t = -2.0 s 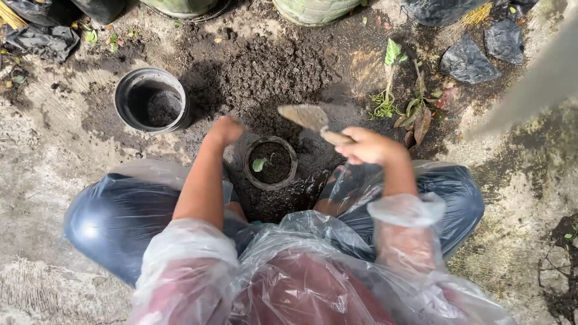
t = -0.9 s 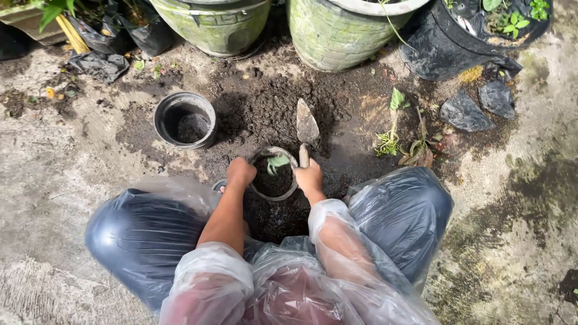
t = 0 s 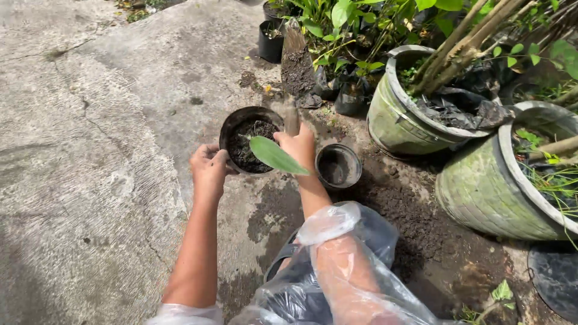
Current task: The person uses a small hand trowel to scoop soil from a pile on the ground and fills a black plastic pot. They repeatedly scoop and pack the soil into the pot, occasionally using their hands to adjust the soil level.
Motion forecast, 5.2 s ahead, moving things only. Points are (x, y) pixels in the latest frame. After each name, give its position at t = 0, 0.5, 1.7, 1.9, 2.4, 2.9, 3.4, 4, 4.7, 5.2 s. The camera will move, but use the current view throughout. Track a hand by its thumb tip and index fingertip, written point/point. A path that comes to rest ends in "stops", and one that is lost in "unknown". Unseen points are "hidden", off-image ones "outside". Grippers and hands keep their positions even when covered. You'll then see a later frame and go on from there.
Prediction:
small hand trowel: (295, 79) (263, 150) (265, 154) (267, 146) (276, 137) (292, 146) (302, 141) (339, 160) (488, 130) outside
small pot with soil and seedling: (253, 141) (231, 177) (244, 156) (247, 148) (250, 131) (254, 139) stops
empty black plastic pot: (339, 166) (339, 166) (339, 166) (339, 166) (339, 166) (339, 166) (339, 166) (317, 166) (404, 129) (422, 217)
left hand: (223, 153)/(226, 149) (227, 198)/(221, 199) (249, 174)/(240, 179) (253, 167)/(244, 171) (256, 146)/(245, 155) (269, 150)/(265, 158) (291, 152)/(296, 154) (301, 165)/(296, 164) (386, 140)/(382, 140) (460, 206)/(455, 181)
right hand: (279, 137)/(287, 130) (256, 182)/(268, 177) (257, 181)/(266, 178) (256, 175)/(263, 176) (255, 159)/(261, 162) (270, 166)/(278, 169) (286, 162)/(287, 167) (312, 170)/(323, 175) (426, 165)/(440, 162) (486, 268)/(507, 265)

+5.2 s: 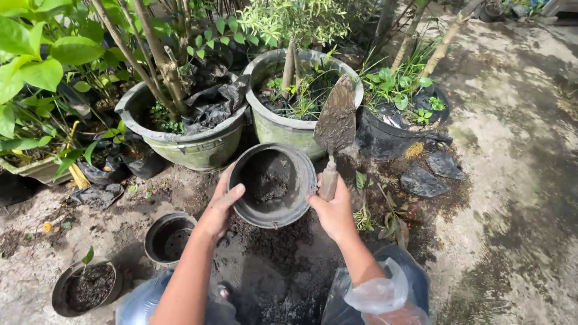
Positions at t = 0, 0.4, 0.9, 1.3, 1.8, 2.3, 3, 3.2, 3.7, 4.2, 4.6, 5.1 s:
small hand trowel: (335, 131) (345, 135) (329, 147) (344, 150) (338, 142) (317, 150) (350, 148) (290, 174) (310, 171) (332, 160) (334, 163) (298, 168)
empty black plastic pot: (272, 185) (281, 183) (284, 176) (290, 178) (283, 174) (249, 177) (259, 183) (255, 183) (259, 182) (256, 179) (258, 185) (252, 182)
left hand: (245, 183)/(237, 160) (249, 182)/(242, 155) (286, 201)/(282, 158) (300, 214)/(279, 158) (248, 178)/(268, 187) (216, 165)/(227, 167) (218, 166)/(227, 172) (212, 171)/(226, 174) (215, 167)/(228, 178) (211, 167)/(226, 170) (217, 169)/(224, 171) (211, 164)/(219, 168)
right hand: (307, 197)/(316, 179) (312, 188)/(321, 177) (315, 184)/(320, 183) (316, 184)/(329, 184) (303, 184)/(317, 185) (309, 189)/(314, 193) (322, 194)/(323, 191) (295, 221)/(301, 214) (299, 220)/(297, 209) (309, 209)/(312, 205) (312, 202)/(318, 199) (293, 219)/(299, 216)

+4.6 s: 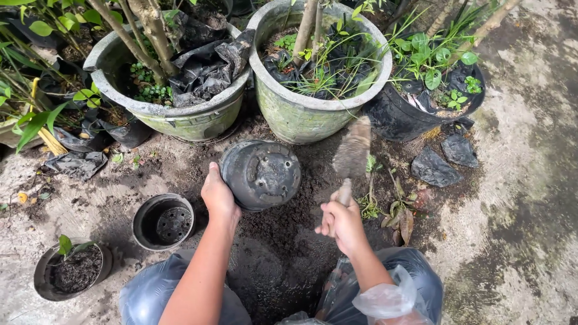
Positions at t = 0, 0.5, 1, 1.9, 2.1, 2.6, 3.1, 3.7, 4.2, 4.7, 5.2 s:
small hand trowel: (351, 161) (310, 165) (324, 167) (312, 164) (309, 168) (300, 187) (308, 174) (294, 192) (293, 192) (296, 185) (295, 187)
empty black plastic pot: (259, 175) (253, 172) (246, 164) (247, 160) (245, 166) (241, 170) (237, 169) (229, 170) (231, 171) (230, 170) (237, 172)
left hand: (213, 161)/(221, 162) (206, 157)/(216, 159) (214, 155)/(220, 174) (215, 152)/(215, 168) (204, 151)/(208, 169) (198, 156)/(205, 167) (205, 151)/(201, 168) (191, 153)/(192, 169) (193, 154)/(194, 171) (196, 154)/(194, 169) (199, 157)/(204, 165)
right hand: (324, 204)/(331, 202) (303, 225)/(310, 222) (302, 215)/(307, 221) (303, 214)/(309, 216) (321, 207)/(322, 197) (324, 221)/(325, 203) (325, 215)/(329, 200) (317, 224)/(315, 210) (316, 224)/(314, 211) (313, 222)/(315, 207) (313, 222)/(316, 207)

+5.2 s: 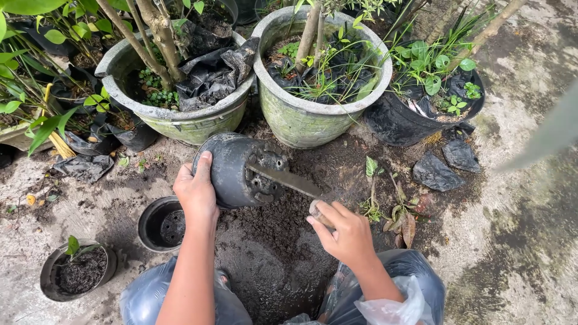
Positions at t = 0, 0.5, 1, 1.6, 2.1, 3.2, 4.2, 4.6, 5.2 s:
empty black plastic pot: (239, 170) (236, 171) (208, 159) (207, 161) (206, 161) (205, 166) (229, 172) (240, 172) (238, 171)
left hand: (203, 155)/(207, 163) (205, 154)/(204, 170) (184, 153)/(179, 174) (185, 153)/(178, 176) (185, 154)/(178, 176) (187, 153)/(178, 172) (186, 151)/(187, 167) (197, 153)/(202, 160) (195, 155)/(202, 162)
right hand: (313, 219)/(315, 204) (314, 216)/(315, 204) (327, 218)/(327, 207) (320, 218)/(320, 207) (321, 219)/(320, 207) (314, 222)/(313, 209) (319, 216)/(322, 204) (317, 215)/(319, 203) (321, 210)/(325, 197)

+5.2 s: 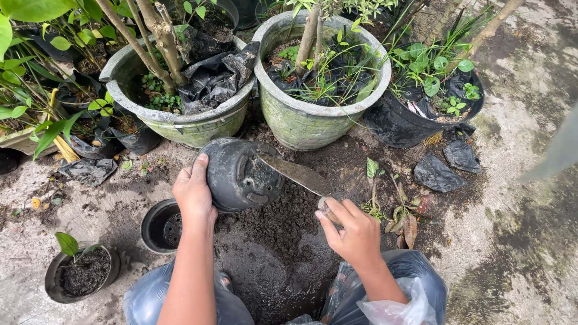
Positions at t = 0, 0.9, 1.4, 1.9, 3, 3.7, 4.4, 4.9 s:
small hand trowel: (305, 180) (293, 205) (300, 219) (301, 217) (294, 212) (339, 179) (313, 223) (302, 218)
empty black plastic pot: (240, 174) (216, 201) (221, 220) (229, 223) (226, 217) (223, 211) (214, 209) (202, 209)
left hand: (198, 158)/(205, 165) (171, 195)/(180, 205) (167, 215)/(181, 213) (180, 209)/(190, 213) (178, 205)/(186, 212) (176, 200)/(181, 216) (163, 200)/(172, 215) (162, 207)/(167, 221)
right hand: (323, 214)/(326, 201) (315, 235)/(318, 222) (327, 242)/(329, 233) (327, 240)/(331, 231) (319, 241)/(322, 229) (339, 213)/(332, 210) (345, 241)/(338, 230) (335, 250)/(330, 232)

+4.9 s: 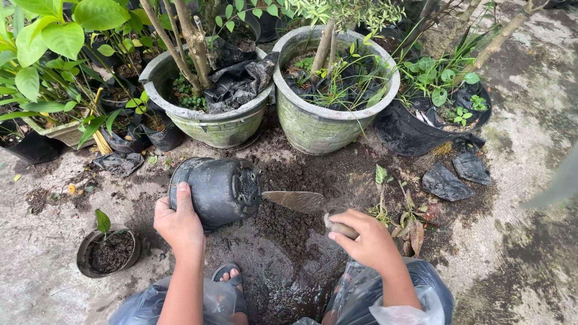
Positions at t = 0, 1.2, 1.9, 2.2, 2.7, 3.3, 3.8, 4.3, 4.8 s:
small hand trowel: (304, 205) (323, 185) (316, 203) (324, 213) (336, 228) (294, 275) (291, 257) (295, 265) (302, 245)
empty black plastic pot: (215, 192) (229, 200) (223, 206) (261, 232) (265, 246) (253, 293) (255, 287) (263, 275) (269, 276)
left hand: (180, 187)/(183, 200) (195, 184)/(196, 199) (198, 197)/(194, 205) (278, 259)/(278, 264) (273, 260)/(275, 263) (238, 287)/(241, 273) (229, 282)/(224, 282) (253, 306)/(237, 257) (258, 309)/(246, 253)
right hand: (333, 236)/(330, 220) (335, 220)/(337, 209) (320, 222)/(320, 224) (328, 235)/(329, 234) (335, 250)/(336, 247) (318, 287)/(323, 287) (305, 270)/(308, 269) (302, 263)/(306, 263) (316, 260)/(323, 256)

